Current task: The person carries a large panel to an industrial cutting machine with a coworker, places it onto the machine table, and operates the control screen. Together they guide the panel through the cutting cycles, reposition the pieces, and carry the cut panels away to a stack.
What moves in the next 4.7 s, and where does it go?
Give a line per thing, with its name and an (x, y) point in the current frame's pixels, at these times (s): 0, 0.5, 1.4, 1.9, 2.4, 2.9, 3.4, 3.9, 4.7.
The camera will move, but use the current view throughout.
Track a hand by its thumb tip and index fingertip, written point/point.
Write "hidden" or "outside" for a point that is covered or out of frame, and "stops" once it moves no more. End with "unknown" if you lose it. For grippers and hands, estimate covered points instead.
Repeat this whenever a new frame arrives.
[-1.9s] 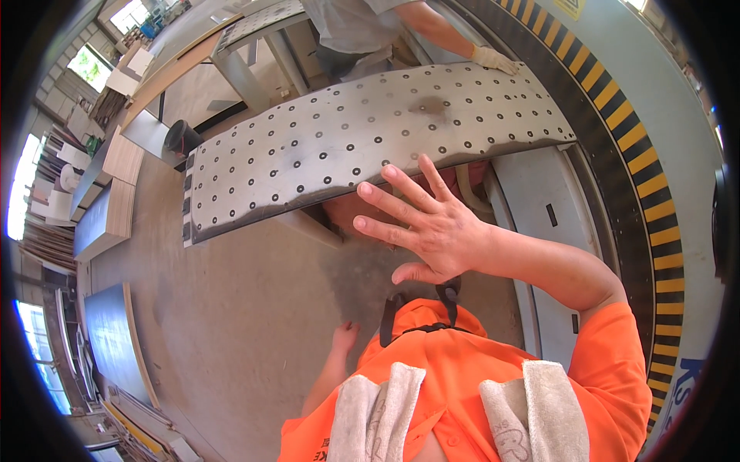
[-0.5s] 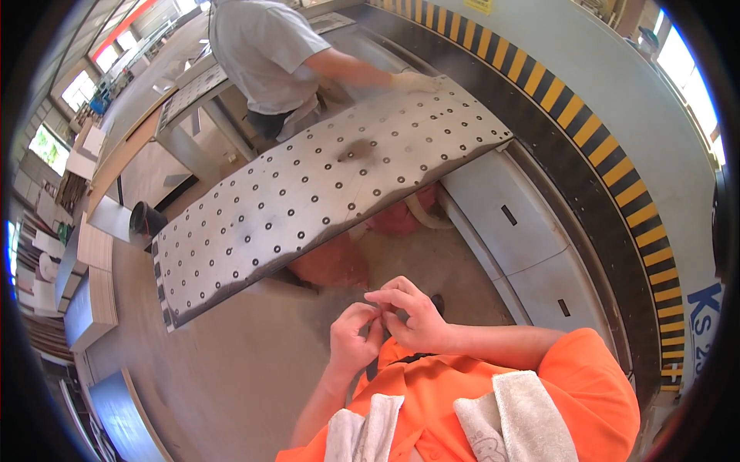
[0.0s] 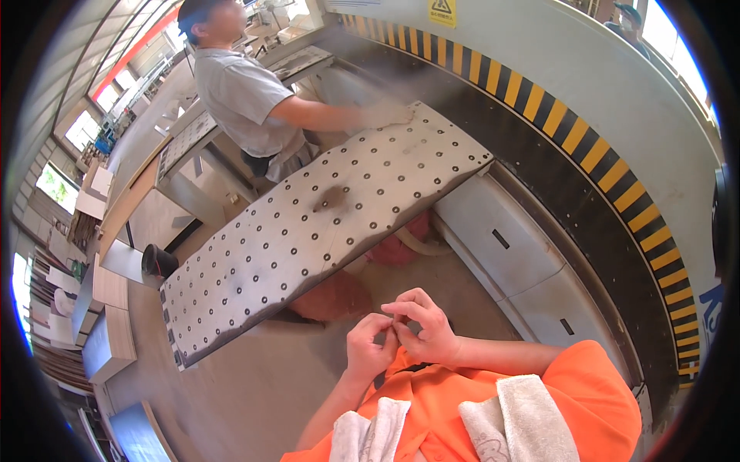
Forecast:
left hand: (392, 327)/(392, 323) (448, 290)/(449, 293) (363, 357)/(361, 364) (375, 344)/(376, 347) (356, 341)/(360, 347) (354, 339)/(354, 345) (351, 335)/(353, 341) (358, 339)/(357, 341) (423, 359)/(421, 367)
right hand: (403, 324)/(387, 309) (467, 281)/(458, 263) (467, 280)/(456, 266) (434, 293)/(421, 281) (425, 282)/(415, 269) (424, 281)/(416, 266) (420, 294)/(412, 279) (447, 317)/(439, 304) (558, 326)/(545, 323)

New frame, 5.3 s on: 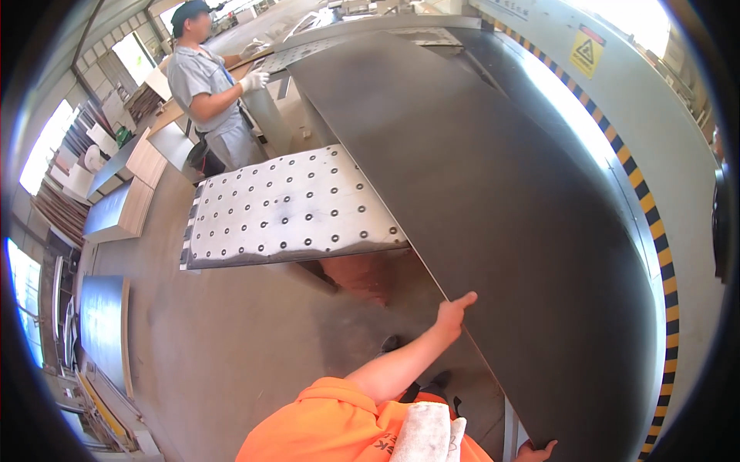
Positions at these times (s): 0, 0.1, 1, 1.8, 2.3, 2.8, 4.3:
large black laminated panel: (491, 208) (466, 210) (462, 237) (384, 189) (369, 129) (376, 93) (197, 107)
left hand: (471, 291)/(472, 291) (465, 301)/(465, 299) (371, 300)/(385, 297) (327, 277)/(319, 296) (318, 195)/(308, 204) (295, 193)/(291, 191) (181, 312)/(182, 311)
right hand: (546, 438)/(550, 432) (543, 440)/(548, 435) (545, 435)/(539, 427) (522, 367)/(504, 378) (512, 234)/(507, 245) (481, 128)/(481, 134) (256, 194)/(259, 178)

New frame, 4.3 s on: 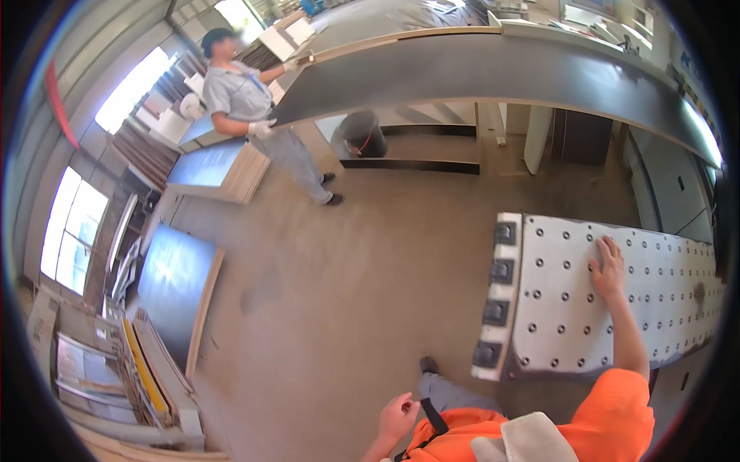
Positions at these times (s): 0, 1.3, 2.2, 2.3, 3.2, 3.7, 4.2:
large black laminated panel: (491, 72) (491, 72) (646, 94) (646, 101) (638, 79) (636, 73) (631, 74)
left hand: (415, 405)/(407, 396) (532, 89)/(534, 86) (619, 93)/(615, 85) (617, 92)/(612, 84) (611, 37)/(607, 28) (608, 12)/(605, 6) outside
right hand: (596, 264)/(601, 242) (595, 225)/(608, 227) (685, 184)/(680, 186) (691, 183)/(686, 185) (694, 157)/(688, 161) (696, 150)/(691, 158) (697, 158)/(692, 165)

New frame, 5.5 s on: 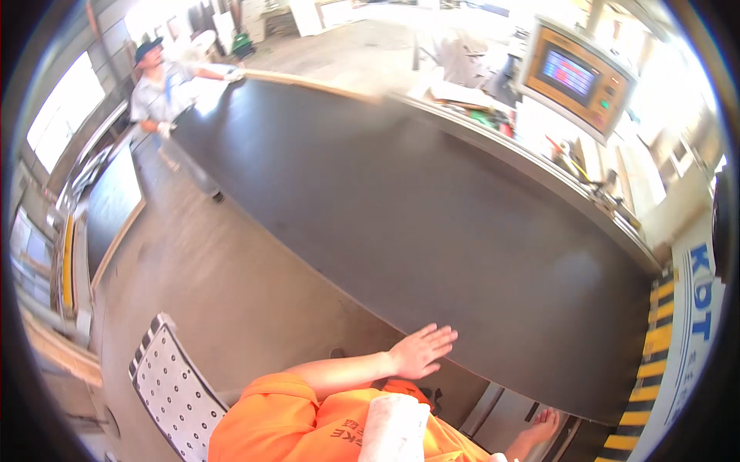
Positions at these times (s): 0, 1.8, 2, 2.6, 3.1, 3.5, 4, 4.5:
large black laminated panel: (399, 225) (257, 131) stops
left hand: (438, 364)/(448, 343) (156, 265)/(154, 269) (176, 298)/(175, 299) (144, 218)/(145, 222) (142, 156)/(144, 155) (82, 140)/(81, 152) (128, 192)/(129, 191) (145, 224)/(148, 228)
right hand: (555, 411)/(556, 407) (212, 238)/(222, 236) (215, 247)/(222, 250) (184, 212)/(194, 217) (169, 227)/(173, 233) (155, 246)/(159, 252) (159, 218)/(163, 221) (180, 147)/(187, 155)

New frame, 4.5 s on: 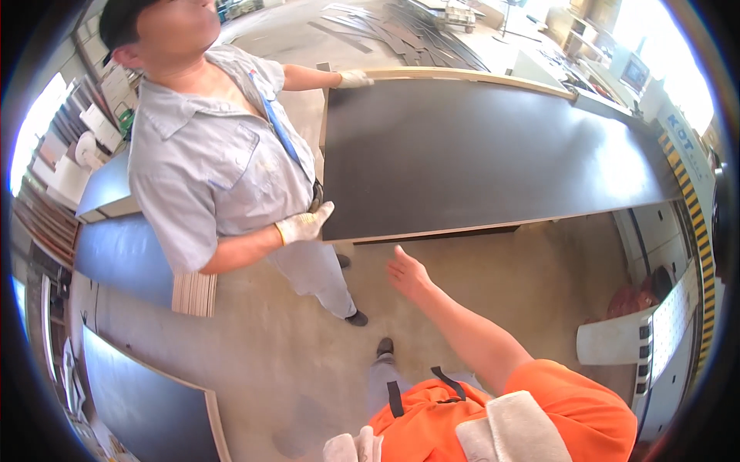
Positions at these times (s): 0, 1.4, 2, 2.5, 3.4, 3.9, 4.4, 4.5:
left hand: (381, 424)/(385, 422) outside outside unknown
right hand: (397, 250)/(395, 257) outside unknown

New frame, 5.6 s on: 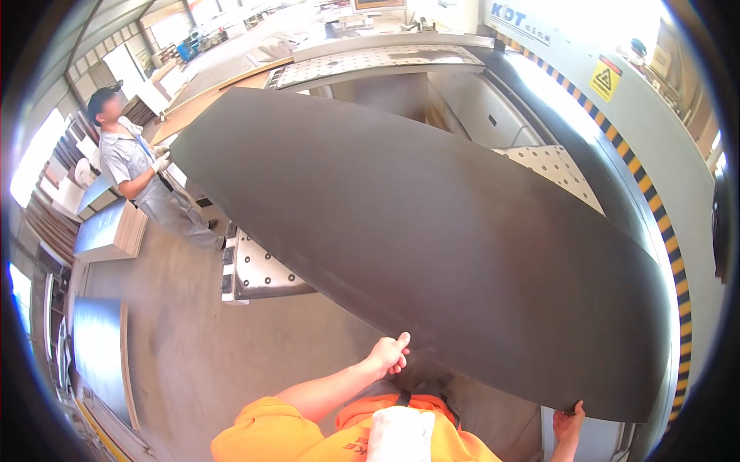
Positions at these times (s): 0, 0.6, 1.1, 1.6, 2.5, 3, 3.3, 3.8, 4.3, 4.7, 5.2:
large black laminated panel: (422, 231) (425, 180) (402, 134) (394, 110) (292, 93) (292, 93) (292, 93) (292, 93) (292, 93) (344, 109) (358, 125)
left hand: (407, 332)/(408, 354) (447, 257)/(452, 278) (424, 185)/(432, 199) (411, 167)/(398, 163) (315, 355)/(302, 353) (223, 351)/(225, 349) (186, 308)/(188, 307) (188, 207)/(191, 207) (256, 132)/(260, 131) (314, 91)/(316, 86) (345, 74)/(340, 69)
right hand: (584, 398)/(567, 407) (606, 281)/(603, 300) (578, 198)/(580, 214) (528, 137)/(529, 144) (345, 189)/(343, 180) (332, 198)/(328, 183) (305, 198)/(308, 184) (285, 194)/(289, 193) (279, 199)/(284, 196) (322, 146)/(327, 146) (455, 116)/(455, 124)

